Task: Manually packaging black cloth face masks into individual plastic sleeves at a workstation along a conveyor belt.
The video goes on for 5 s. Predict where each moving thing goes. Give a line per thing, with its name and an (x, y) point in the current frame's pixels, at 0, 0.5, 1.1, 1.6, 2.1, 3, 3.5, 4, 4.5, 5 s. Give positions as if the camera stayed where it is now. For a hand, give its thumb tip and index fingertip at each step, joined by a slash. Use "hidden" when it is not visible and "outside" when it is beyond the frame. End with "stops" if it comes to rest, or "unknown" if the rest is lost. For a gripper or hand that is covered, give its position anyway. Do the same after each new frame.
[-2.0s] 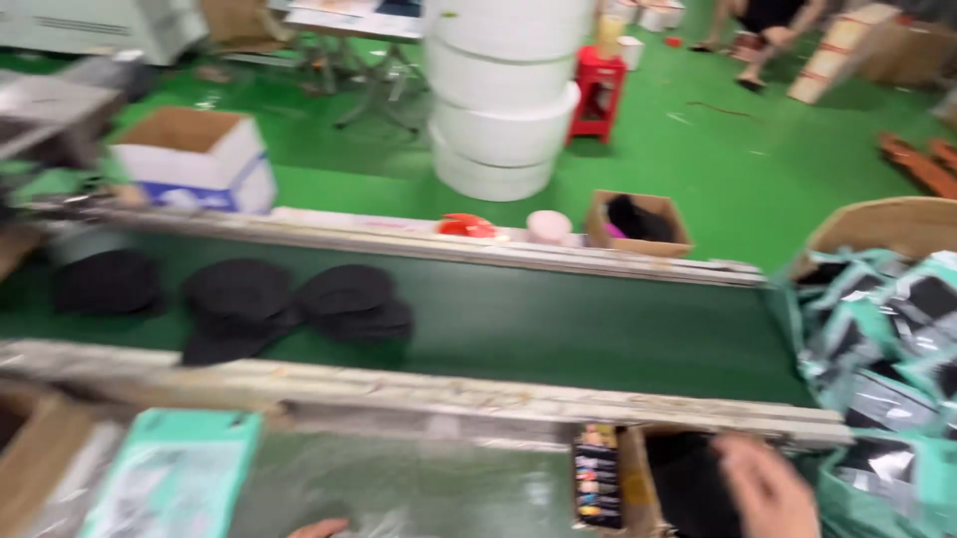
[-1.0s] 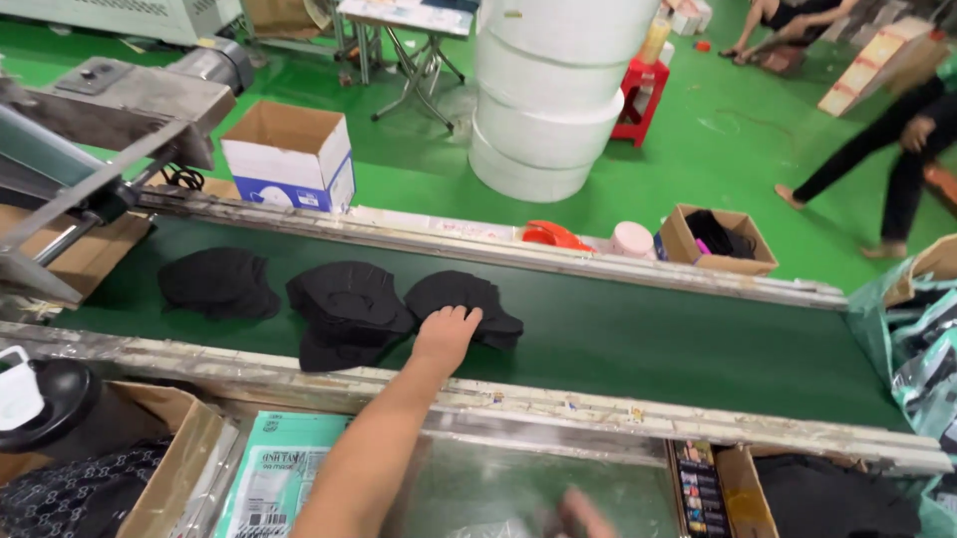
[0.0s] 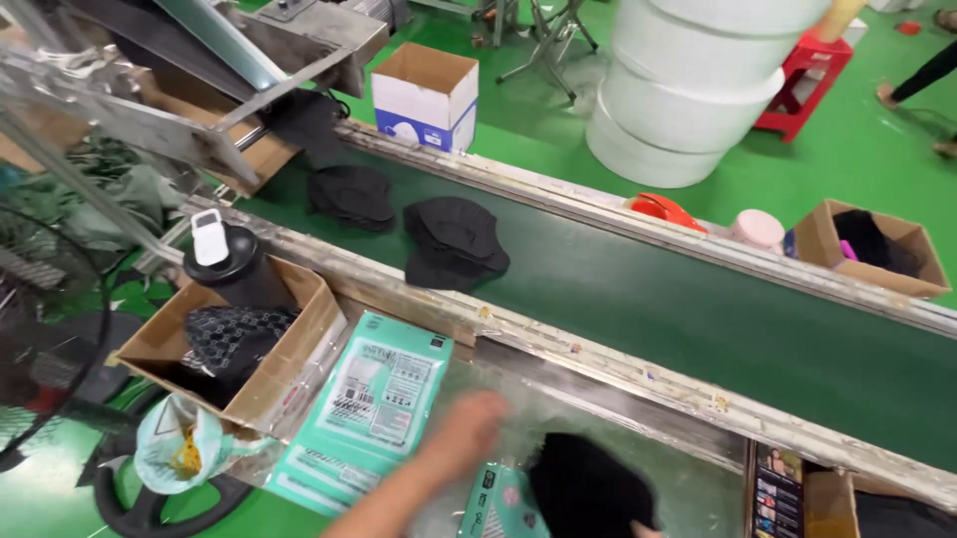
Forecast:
stack of black masks: (591, 487) (589, 476) (579, 463) (523, 529) outside hidden hidden hidden hidden hidden
stack of black masks: (455, 233) (455, 233) (455, 233) (455, 233) (455, 233) (571, 275) (659, 453) (624, 483) (650, 494) (643, 476)
teal plastic sleeve: (374, 392) (403, 386) (557, 451) (566, 497) (578, 536) hidden hidden hidden hidden hidden
left hand: (487, 426)/(500, 409) (428, 357)/(420, 347) (556, 455)/(565, 427) (577, 455)/(574, 451) (584, 494)/(574, 487) (556, 304)/(567, 288) (578, 450)/(586, 405) (566, 446)/(567, 420) (547, 435)/(549, 421) (566, 513)/(576, 409)
right hand: (592, 490)/(594, 459) (574, 500)/(577, 463) (577, 488)/(580, 461) (574, 523)/(563, 507) (577, 502)/(580, 501) (773, 533)/(804, 504) (630, 469)/(635, 454) (634, 486)/(634, 475) (661, 504)/(666, 469) (626, 482)/(641, 458)

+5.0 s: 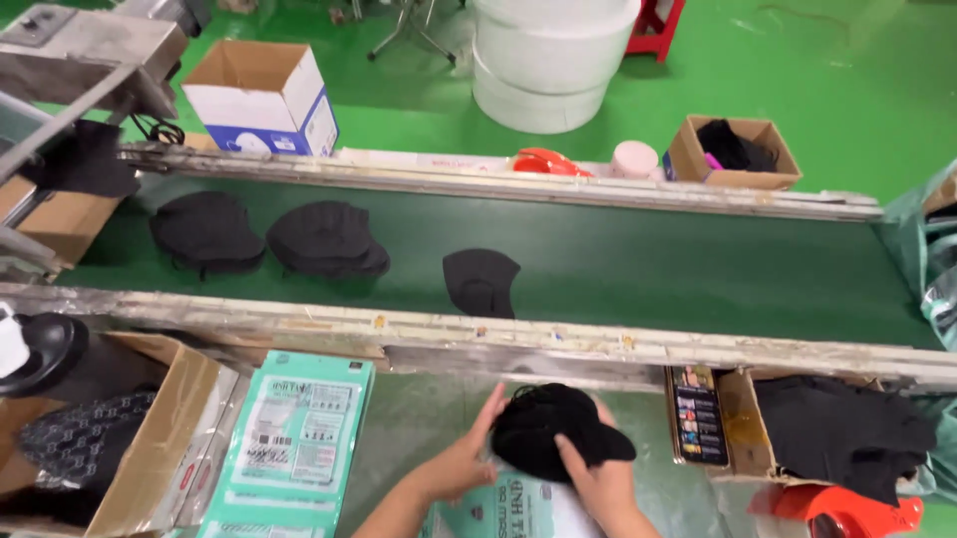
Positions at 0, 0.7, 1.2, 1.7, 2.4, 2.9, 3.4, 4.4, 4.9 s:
stack of black masks: (556, 433) (561, 427) (578, 446) (510, 443) (510, 451) (529, 447) (482, 483) (483, 512) (910, 298)
stack of black masks: (326, 241) (326, 241) (326, 241) (326, 241) (326, 241) (326, 241) (326, 241) (326, 241) (441, 243)
teal plastic sleeve: (296, 430) (296, 430) (296, 430) (296, 430) (290, 418) (406, 451) (459, 489) (494, 504) (902, 297)
left hand: (509, 481)/(499, 377) (496, 412)/(514, 382) (487, 295)/(482, 291) (474, 463)/(473, 400) (341, 366)/(329, 364) (476, 486)/(490, 477) (488, 435)/(488, 435) (510, 453)/(497, 452) (494, 293)/(478, 246)
right hand: (559, 432)/(568, 405) (546, 458)/(549, 428) (566, 470)/(581, 430) (514, 486)/(526, 426) (541, 456)/(540, 421) (525, 454)/(525, 436) (508, 485)/(497, 458) (525, 457)/(528, 453) (889, 420)/(877, 397)

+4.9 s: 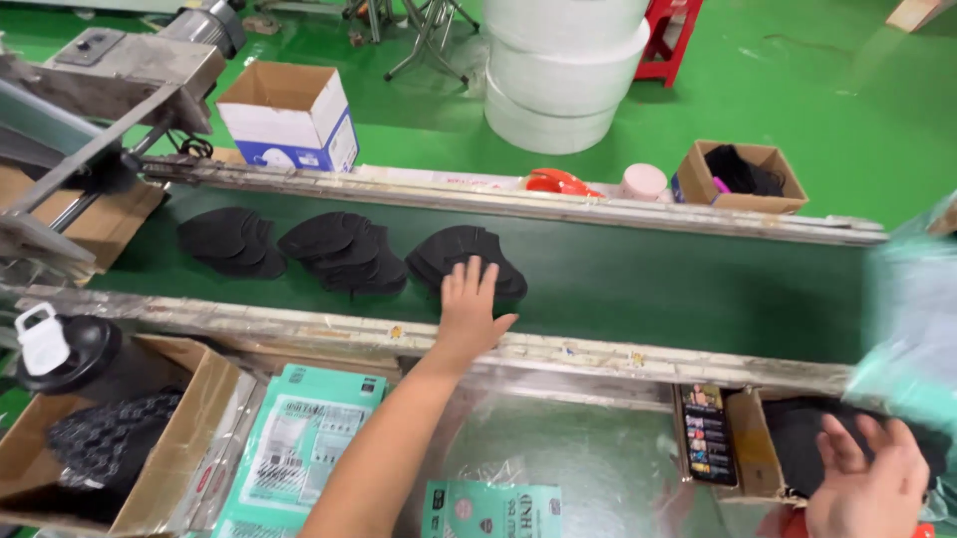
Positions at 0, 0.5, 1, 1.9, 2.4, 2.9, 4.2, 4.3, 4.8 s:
stack of black masks: (464, 259) (598, 450) (525, 481) (511, 445) hidden hidden (472, 506) (473, 501) (837, 320)
teal plastic sleeve: (304, 444) (304, 444) (304, 444) (399, 396) (424, 489) (488, 467) (493, 495) (493, 492) (839, 324)
left hand: (511, 310)/(496, 263) (553, 458)/(583, 422) (496, 456)/(511, 435) (441, 436)/(458, 422) (472, 448)/(457, 429) (496, 433)/(478, 445) (499, 461)/(488, 456) (496, 457)/(487, 449) (481, 314)/(455, 269)
right hand: (906, 448)/(893, 424) (591, 437)/(592, 407) (545, 484)/(536, 445) (524, 489)/(518, 423) unknown

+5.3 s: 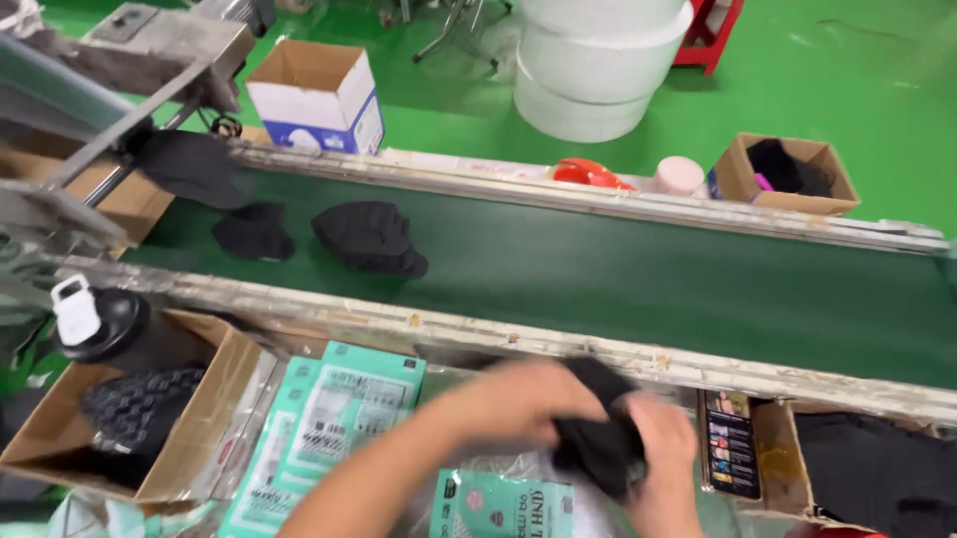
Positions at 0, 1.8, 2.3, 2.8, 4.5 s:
stack of black masks: (598, 426) (608, 433) (564, 461) (507, 498) hidden
stack of black masks: (369, 238) (369, 238) (369, 238) (369, 238) (492, 314)
teal plastic sleeve: (350, 414) (480, 417) (497, 473) (529, 486) hidden
left hand: (556, 442)/(592, 418) (496, 488)/(507, 476) (505, 434)/(500, 438) (537, 466)/(524, 457) (482, 361)/(488, 346)
right hand: (608, 460)/(652, 420) (586, 451)/(585, 433) unknown

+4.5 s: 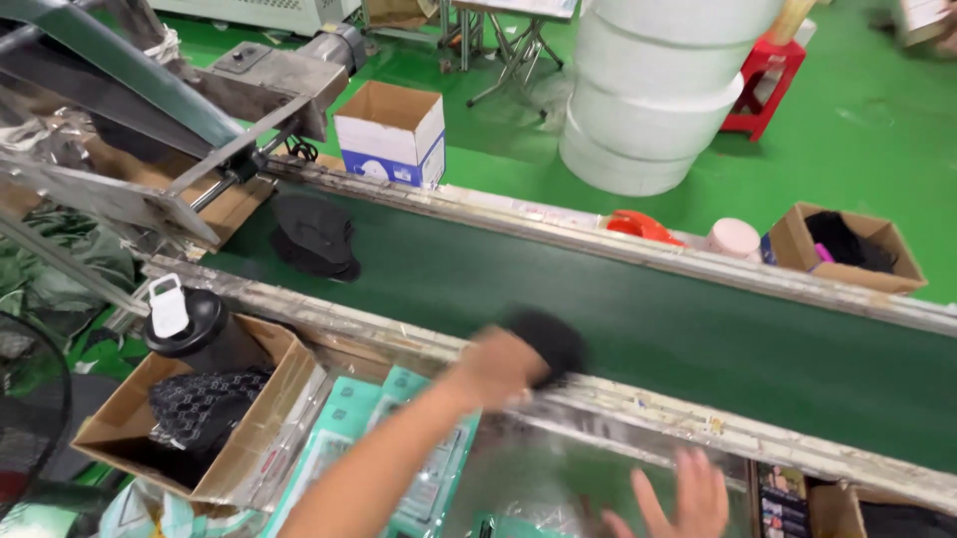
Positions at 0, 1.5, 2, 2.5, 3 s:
stack of black masks: (541, 347) hidden hidden (525, 526) outside
teal plastic sleeve: (426, 456) (520, 427) (512, 519) (550, 502) (579, 527)
left hand: (523, 392)/(529, 378) (528, 492)/(533, 486) (544, 484)/(537, 468) (560, 482)/(554, 479) (571, 510)/(560, 505)

